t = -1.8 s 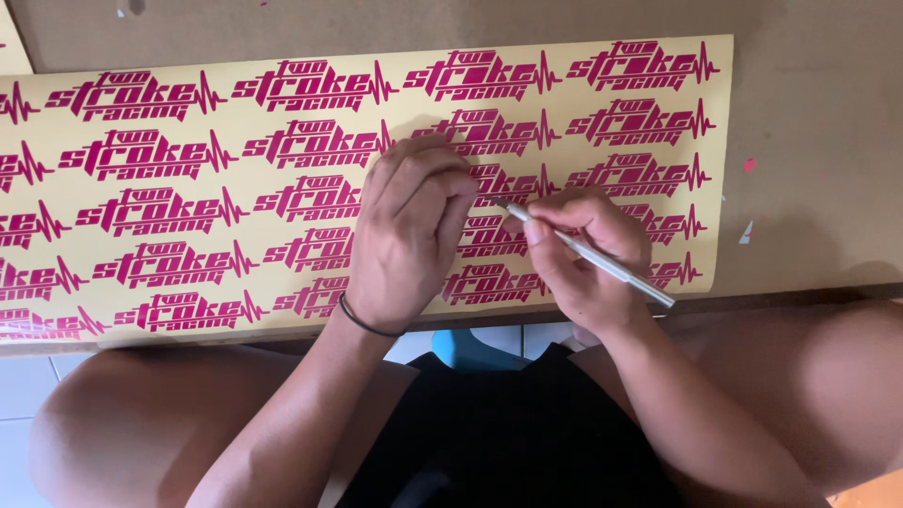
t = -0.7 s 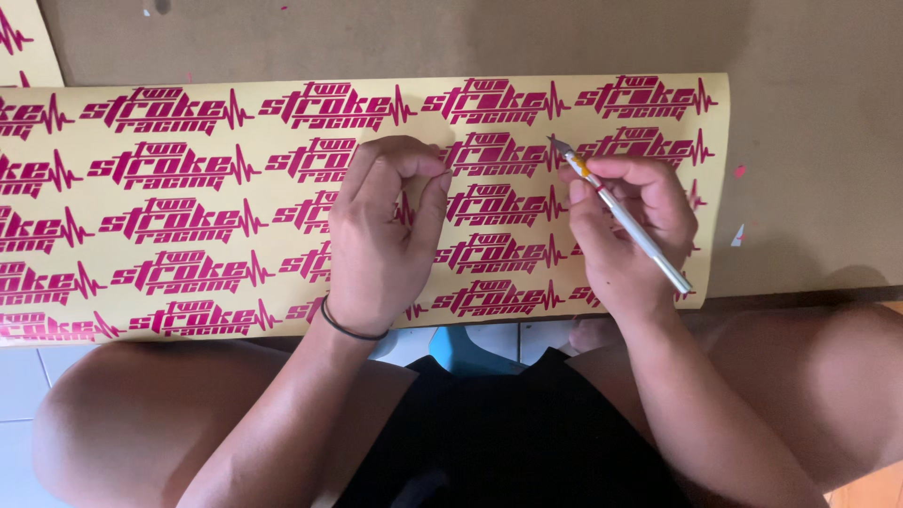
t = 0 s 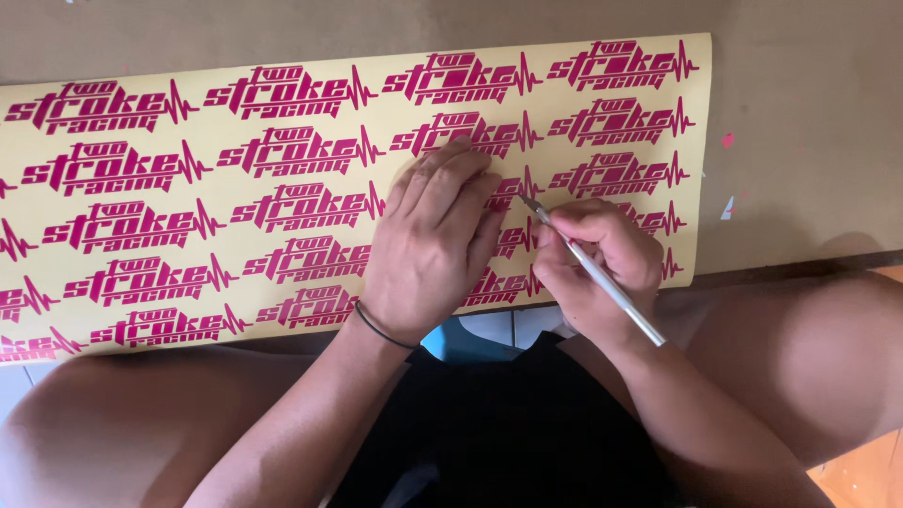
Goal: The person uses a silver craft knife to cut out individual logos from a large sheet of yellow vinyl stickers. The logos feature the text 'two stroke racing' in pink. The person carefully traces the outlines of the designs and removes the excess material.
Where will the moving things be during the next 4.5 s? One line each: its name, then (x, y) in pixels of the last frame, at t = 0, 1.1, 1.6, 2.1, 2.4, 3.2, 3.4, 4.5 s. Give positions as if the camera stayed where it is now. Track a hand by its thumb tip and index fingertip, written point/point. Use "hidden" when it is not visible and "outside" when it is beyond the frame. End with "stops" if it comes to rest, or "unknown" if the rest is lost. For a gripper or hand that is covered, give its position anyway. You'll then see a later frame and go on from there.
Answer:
silver craft knife: (593, 270) (584, 269) (611, 276) (593, 271) (593, 272) (533, 275) (540, 282) (521, 278)
left hand: (501, 207)/(497, 177) (502, 207)/(499, 174) (498, 206)/(496, 177) (501, 207)/(496, 176) (501, 206)/(497, 177) (421, 192)/(424, 179) (436, 240)/(432, 202) (436, 226)/(432, 211)
right hand: (542, 233)/(556, 227) (536, 229)/(547, 225) (569, 236)/(575, 233) (553, 231)/(559, 229) (556, 232)/(559, 232) (482, 240)/(500, 237) (479, 250)/(493, 245) (471, 242)/(480, 235)

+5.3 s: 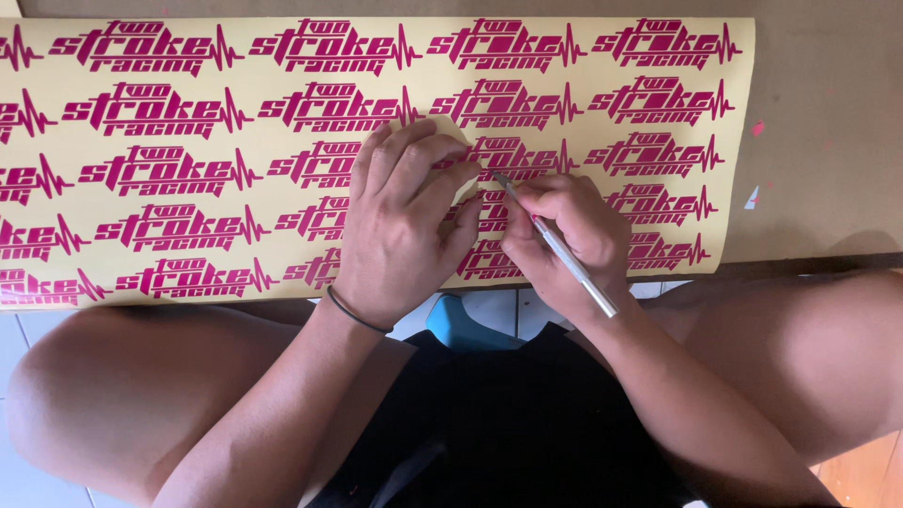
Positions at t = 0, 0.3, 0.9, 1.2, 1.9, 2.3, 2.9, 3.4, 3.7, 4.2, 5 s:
silver craft knife: (555, 244) (552, 243) (590, 250) (569, 257) (682, 180) (676, 183) (616, 180) (608, 178) (625, 177) (575, 168) (569, 177)
left hand: (479, 192)/(476, 168) (479, 191)/(475, 168) (471, 179)/(467, 178) (450, 199)/(461, 197) (453, 189)/(443, 156) (455, 185)/(445, 151) (542, 120)/(539, 88) (545, 118)/(543, 85) (545, 120)/(540, 100) (472, 79)/(468, 70) (492, 116)/(497, 100)
right hand: (507, 204)/(520, 195) (504, 202)/(518, 193) (521, 218)/(530, 215) (514, 226)/(523, 228) (628, 137)/(646, 122) (629, 140)/(644, 123) (574, 145)/(591, 140) (569, 140)/(583, 133) (577, 144)/(587, 142) (523, 132)/(541, 128) (525, 143)/(536, 135)

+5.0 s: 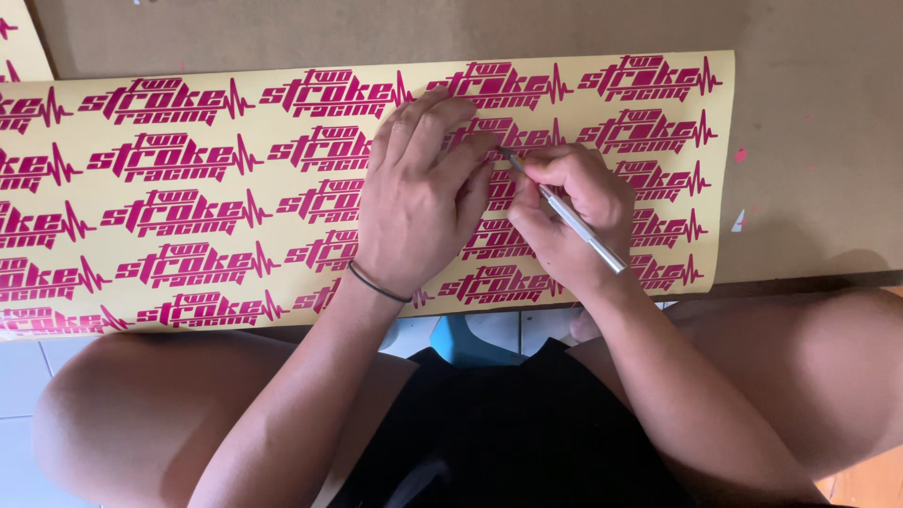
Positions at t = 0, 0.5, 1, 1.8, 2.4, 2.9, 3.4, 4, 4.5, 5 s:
silver craft knife: (562, 209) (568, 208) (574, 205) (561, 220) (571, 208) (556, 211) (564, 208) (547, 218) (570, 209) (608, 182)
left hand: (487, 156)/(491, 141) (476, 146)/(475, 149) (482, 159)/(490, 137) (452, 142)/(456, 129) (465, 151)/(469, 146) (474, 176)/(468, 154) (473, 173)/(473, 158) (442, 166)/(449, 152) (476, 177)/(472, 170) (417, 138)/(421, 133)
right hand: (519, 177)/(529, 170) (525, 176)/(537, 176) (527, 175)/(532, 171) (518, 194)/(524, 198) (524, 182)/(528, 182) (513, 185)/(522, 187) (514, 185)/(523, 180) (504, 202)/(512, 202) (513, 196)/(520, 191) (559, 156)/(569, 142)

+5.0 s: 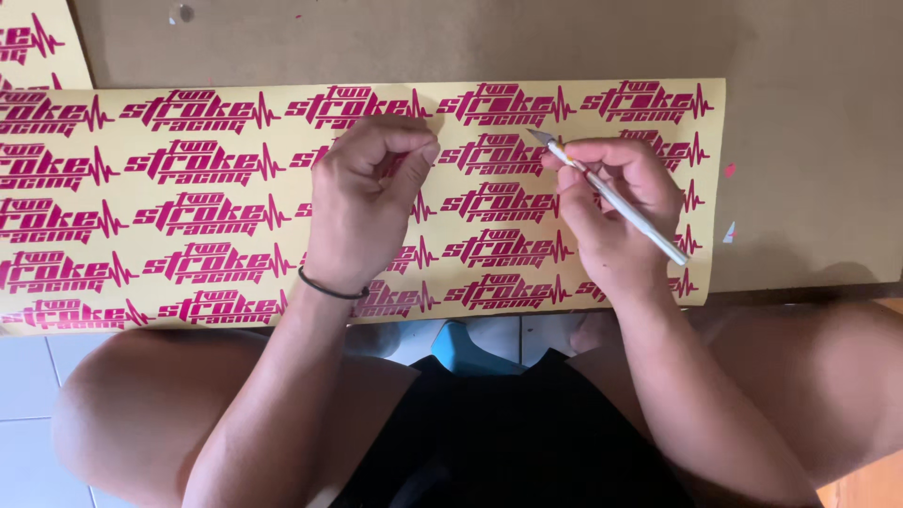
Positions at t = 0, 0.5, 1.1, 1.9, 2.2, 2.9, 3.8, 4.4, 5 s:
silver craft knife: (608, 195) (592, 202) (571, 213) (570, 208) (584, 206) (604, 172) (623, 177) (622, 177) (578, 169)
left hand: (431, 150)/(435, 145) (499, 149)/(501, 144) (502, 151)/(510, 134) (506, 147)/(511, 133) (510, 146)/(516, 137) (545, 113)/(541, 104) (534, 104)/(533, 109) (482, 71)/(477, 56) (501, 125)/(496, 109)
right hand: (562, 169)/(572, 157) (549, 176)/(563, 169) (538, 182)/(549, 175) (539, 179)/(551, 175) (544, 180)/(549, 179) (569, 135)/(579, 134) (577, 150)/(588, 141) (580, 150)/(590, 138) (551, 146)/(549, 132)

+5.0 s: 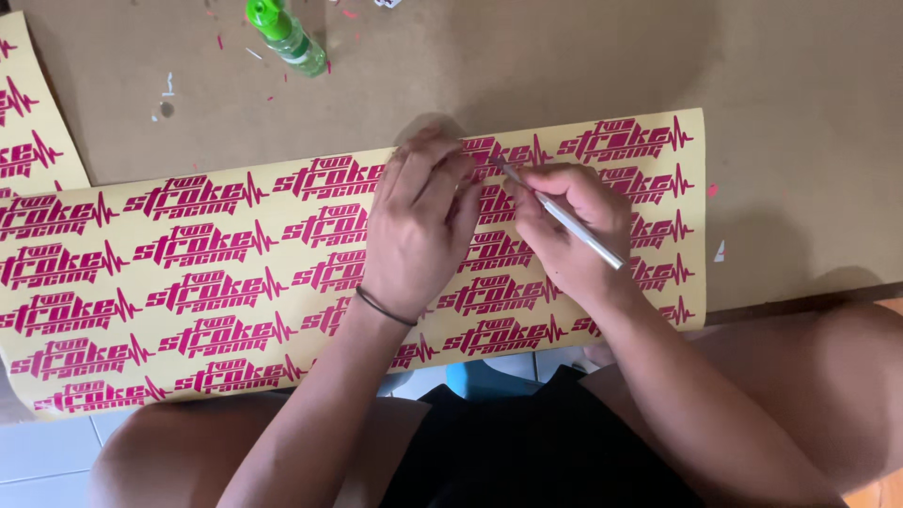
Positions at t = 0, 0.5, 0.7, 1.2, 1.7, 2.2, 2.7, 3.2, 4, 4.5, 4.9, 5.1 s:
silver craft knife: (557, 213) (545, 218) (548, 216) (547, 217) (558, 205) (550, 203) (548, 204) (555, 204) (544, 215) (537, 219) stops
left hand: (477, 179)/(470, 164) (476, 184)/(466, 157) (476, 184)/(466, 157) (475, 181)/(473, 162) (477, 176)/(469, 161) (487, 184)/(475, 149) (489, 184)/(478, 144) (487, 182)/(483, 145) (437, 176)/(437, 173) (455, 197)/(447, 181) stops
right hand: (529, 192)/(524, 181) (520, 194)/(515, 190) (520, 193)/(517, 189) (519, 197)/(516, 191) (531, 184)/(526, 173) (525, 187)/(522, 176) (522, 186)/(523, 176) (521, 189)/(520, 179) (505, 194)/(505, 188) (502, 203)/(501, 200) stops

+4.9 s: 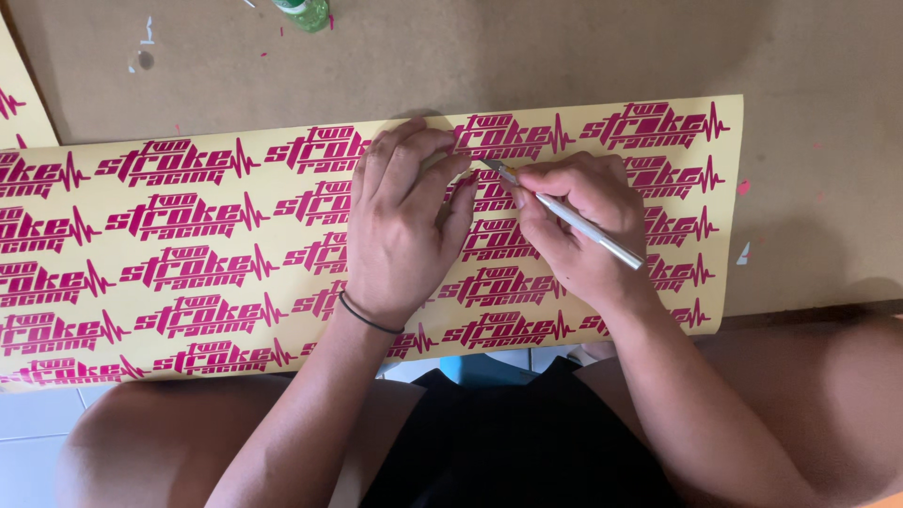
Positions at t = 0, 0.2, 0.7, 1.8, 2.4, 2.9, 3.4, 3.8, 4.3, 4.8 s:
silver craft knife: (562, 212) (561, 211) (562, 211) (657, 190) (640, 146) outside (505, 158) (520, 154) (431, 134) (464, 32)
yellow sticker sheet with pink logos: (337, 251) (337, 251) (337, 251) (337, 251) (337, 251) (337, 251) (337, 251) (334, 255) (209, 231) (118, 182)
left hand: (471, 182)/(465, 162) (469, 181)/(465, 162) (471, 179)/(475, 162) (388, 149)/(393, 151) (365, 127)/(368, 127) (392, 160)/(397, 165) (347, 184)/(347, 191) outside outside outside
right hand: (523, 192)/(524, 188) (524, 193)/(524, 187) (520, 191)/(520, 185) (615, 166)/(615, 147) (584, 126)/(575, 120) outside (455, 147)/(470, 112) (473, 149)/(488, 123) (396, 123)/(409, 101) outside

